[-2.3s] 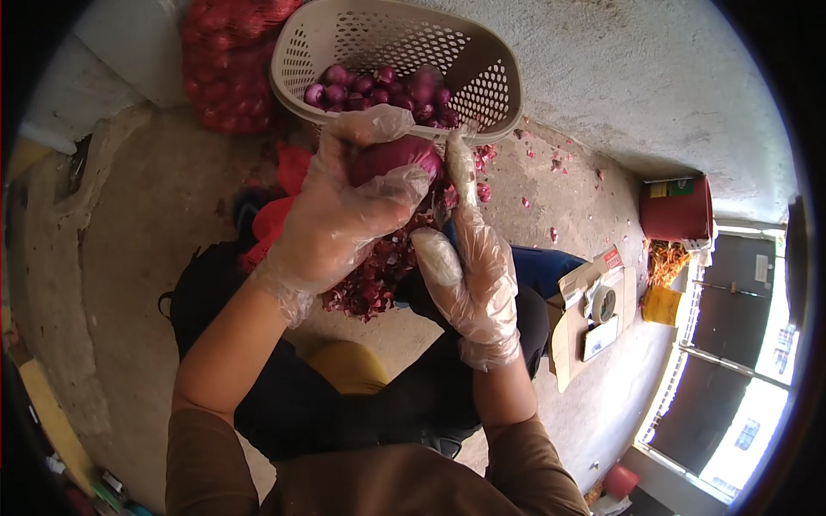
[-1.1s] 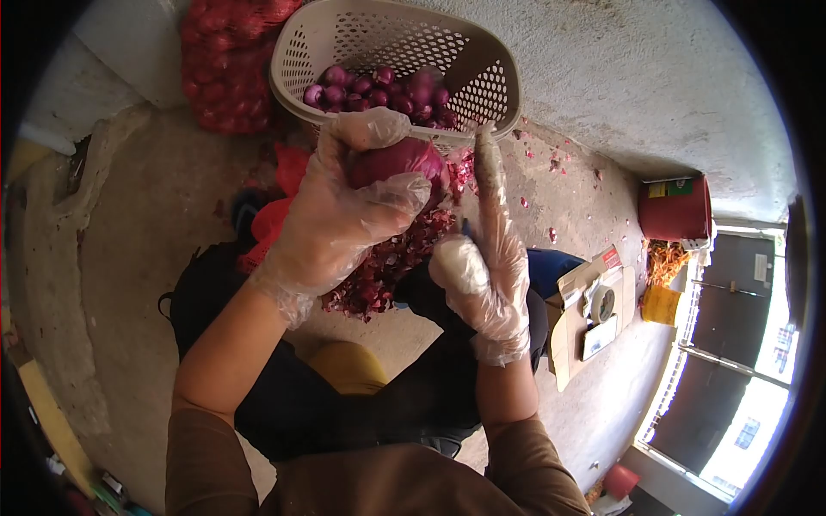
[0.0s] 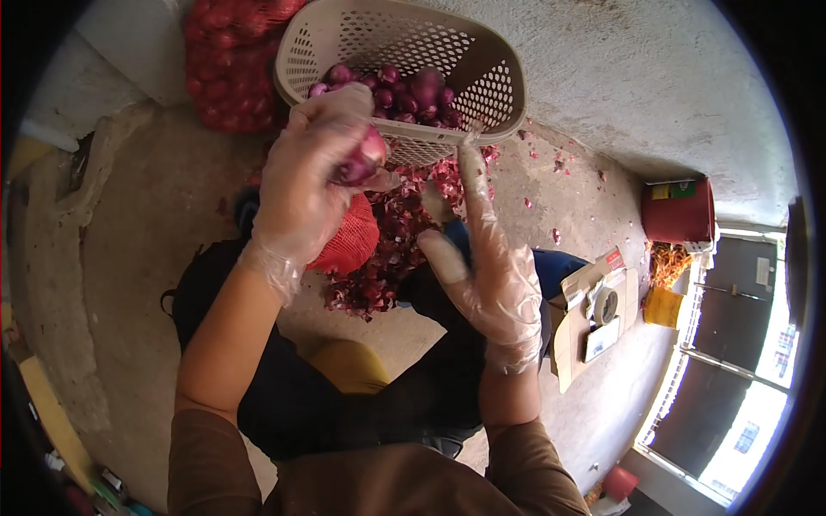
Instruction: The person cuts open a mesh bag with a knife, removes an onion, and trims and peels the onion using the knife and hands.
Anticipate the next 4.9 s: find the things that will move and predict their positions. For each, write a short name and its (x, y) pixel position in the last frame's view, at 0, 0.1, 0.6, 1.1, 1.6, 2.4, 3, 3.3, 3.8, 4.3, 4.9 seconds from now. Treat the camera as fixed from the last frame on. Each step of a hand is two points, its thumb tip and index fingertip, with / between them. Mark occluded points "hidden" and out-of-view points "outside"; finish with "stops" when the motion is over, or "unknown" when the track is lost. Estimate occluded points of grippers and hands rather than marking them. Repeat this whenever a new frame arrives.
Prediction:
large red onion: (360, 155) (348, 146) (380, 170) (413, 169) (398, 153) (406, 187) (421, 200) (419, 203) (416, 200) (411, 201) (410, 206)
small knife with blue handle: (447, 219) (454, 214) (452, 225) (460, 225) (432, 259) (470, 235) (457, 241) (453, 235) (459, 217) (477, 236) (451, 240)
left hand: (352, 131)/(357, 103) (313, 109)/(360, 95) (336, 107)/(401, 106) (364, 135)/(423, 126) (340, 113)/(405, 112) (349, 131)/(397, 132) (394, 167)/(418, 177) (406, 176)/(419, 181) (397, 175)/(418, 176) (372, 169)/(408, 169) (401, 217)/(430, 192)
right hand: (430, 242)/(477, 151) (425, 240)/(480, 148) (426, 249)/(474, 146) (434, 253)/(471, 152) (412, 290)/(409, 200) (442, 246)/(489, 149) (442, 270)/(472, 163) (438, 271)/(464, 171) (446, 242)/(456, 163) (458, 312)/(484, 144) (427, 260)/(475, 150)

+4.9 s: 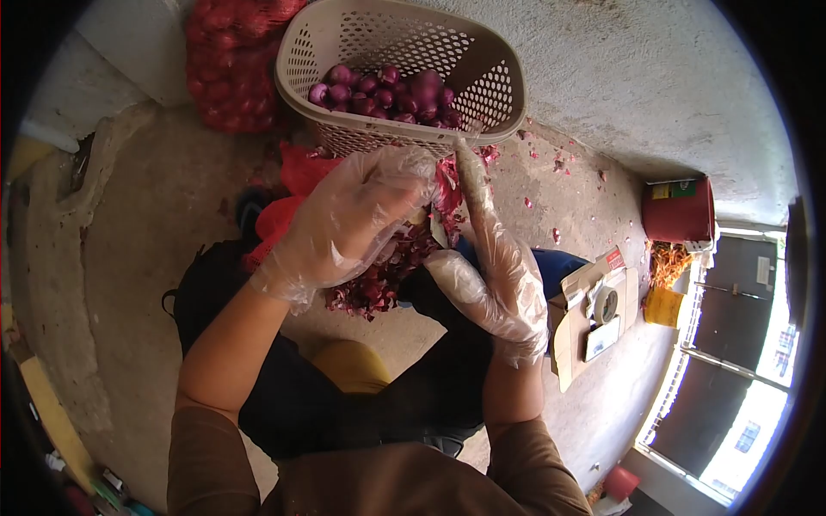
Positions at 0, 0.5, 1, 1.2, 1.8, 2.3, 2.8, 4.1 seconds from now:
large red onion: (410, 206) (428, 206) (430, 187) (434, 189) (426, 174) (420, 166) (421, 165) (409, 163)
small knife with blue handle: (452, 240) (466, 225) (467, 238) (471, 244) (456, 240) (468, 212) (454, 220) (448, 203)
left hand: (402, 217)/(431, 192) (407, 220)/(440, 195) (451, 229)/(456, 146) (457, 235)/(460, 141) (388, 174)/(414, 97) (417, 186)/(420, 102) (421, 213)/(399, 109) (419, 212)/(392, 115)
right hand: (428, 259)/(474, 150) (441, 250)/(479, 150) (439, 264)/(485, 145) (442, 272)/(476, 152) (434, 272)/(475, 149) (449, 247)/(472, 143) (436, 253)/(477, 148) (434, 234)/(443, 190)

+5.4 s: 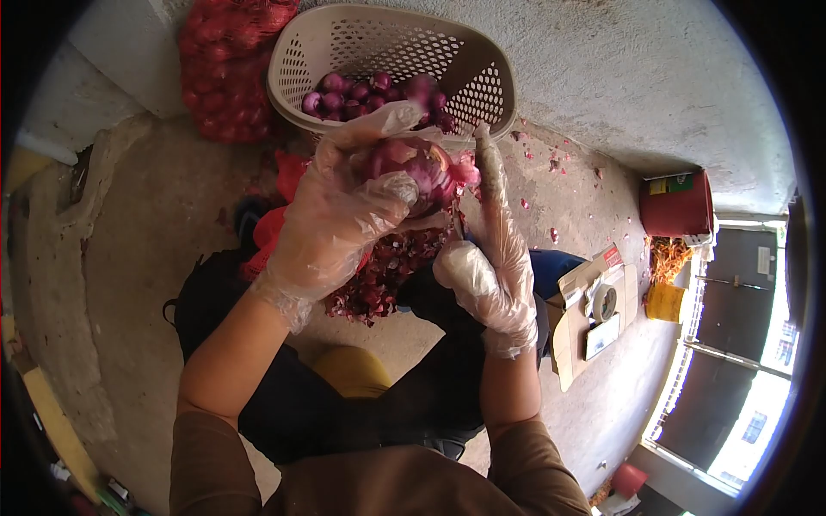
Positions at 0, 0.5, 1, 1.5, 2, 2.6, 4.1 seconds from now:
large red onion: (410, 174) (413, 182) (413, 184) (413, 190) (411, 201) (378, 182) (413, 185)
small knife with blue handle: (463, 227) (461, 217) (481, 205) (461, 218) (477, 197) (470, 217) (468, 202)
left hand: (400, 202)/(393, 107) (404, 209)/(404, 126) (392, 204)/(408, 122) (394, 213)/(416, 139) (379, 191)/(415, 138) (332, 180)/(378, 104) (394, 202)/(391, 128)
right hand: (434, 255)/(482, 139) (444, 237)/(458, 154) (451, 242)/(470, 150) (442, 242)/(456, 155) (457, 222)/(465, 145) (465, 241)/(460, 164) (445, 217)/(469, 141)

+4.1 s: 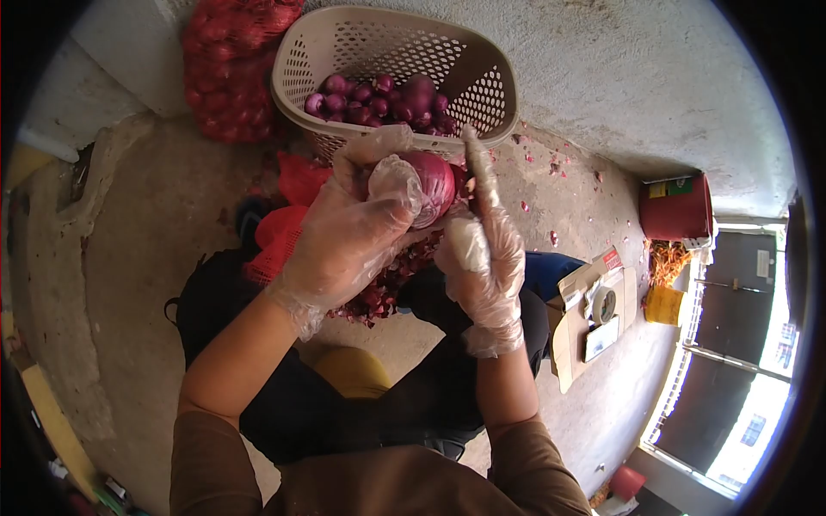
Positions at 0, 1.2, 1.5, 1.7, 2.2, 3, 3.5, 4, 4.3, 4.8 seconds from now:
large red onion: (419, 187) (413, 183) (429, 180) (422, 179) (411, 190) (418, 209) (412, 207) (422, 206) (412, 186) (398, 167)
small knife with blue handle: (472, 204) (459, 209) (496, 190) (503, 185) (471, 242) (468, 217) (463, 235) (475, 202) (496, 201) (448, 236)
left hand: (401, 203)/(398, 131) (410, 202)/(388, 123) (397, 187)/(414, 112) (369, 146)/(412, 111) (387, 176)/(408, 121) (409, 198)/(429, 146) (416, 206)/(422, 153) (408, 191)/(424, 142) (378, 157)/(418, 111) (382, 152)/(396, 101)
right hand: (449, 218)/(473, 144) (441, 225)/(464, 151) (473, 205)/(500, 138) (496, 202)/(501, 140) (440, 262)/(471, 150) (456, 241)/(455, 171) (445, 259)/(456, 164) (459, 224)/(461, 165) (485, 213)/(493, 153) (422, 252)/(456, 152)

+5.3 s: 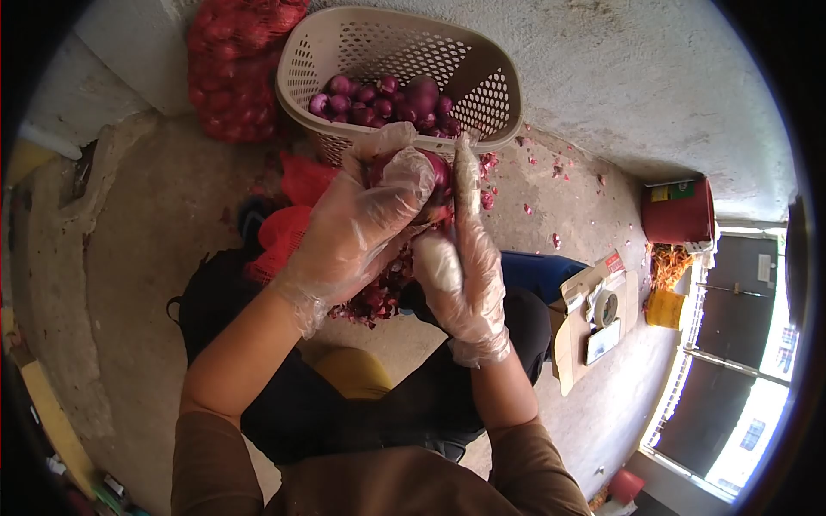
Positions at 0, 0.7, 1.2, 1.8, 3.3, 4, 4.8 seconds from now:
large red onion: (413, 178) (405, 178) (411, 183) (413, 182) (398, 188) (395, 191) (419, 193)
small knife with blue handle: (449, 217) (448, 216) (454, 217) (493, 218) (454, 238) (442, 212) (478, 196)
left hand: (408, 196)/(406, 131) (409, 192)/(412, 136) (425, 218)/(393, 148) (376, 176)/(393, 113) (433, 238)/(397, 140) (431, 233)/(385, 153) (405, 220)/(412, 131)
right hand: (421, 236)/(464, 151) (428, 247)/(457, 158) (419, 247)/(457, 156) (483, 205)/(498, 146) (429, 264)/(453, 167) (434, 242)/(445, 163) (478, 227)/(468, 163)

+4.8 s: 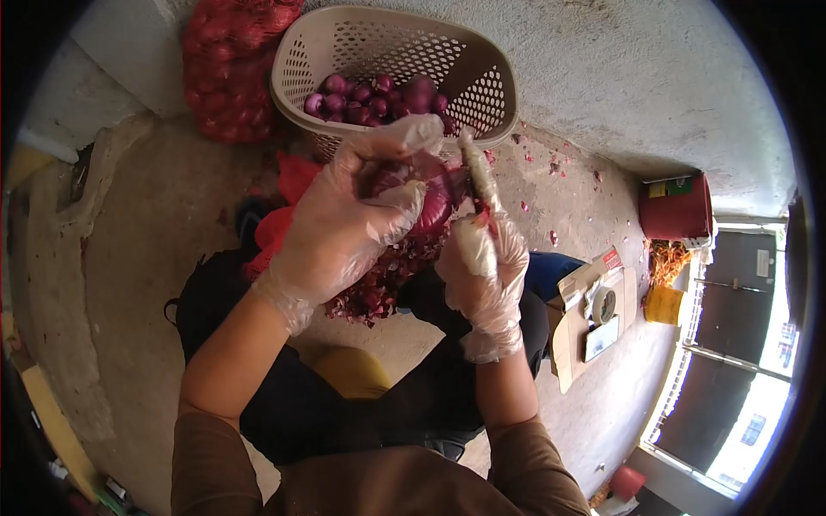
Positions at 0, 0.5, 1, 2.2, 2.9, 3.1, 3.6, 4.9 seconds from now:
small knife with blue handle: (472, 193) (502, 177) (460, 234) (466, 200) (449, 221) (453, 211) (486, 184) (456, 195)
left hand: (398, 219)/(405, 129) (374, 204)/(390, 99) (418, 213)/(418, 107) (402, 205)/(423, 132) (395, 201)/(409, 117) (395, 202)/(411, 120) (384, 166)/(416, 115) (420, 205)/(427, 129)
right hand: (472, 225)/(461, 161) (481, 196)/(493, 156) (439, 255)/(483, 149) (458, 229)/(451, 165) (431, 247)/(466, 148) (435, 242)/(454, 158) (470, 212)/(481, 154) (445, 220)/(461, 153)

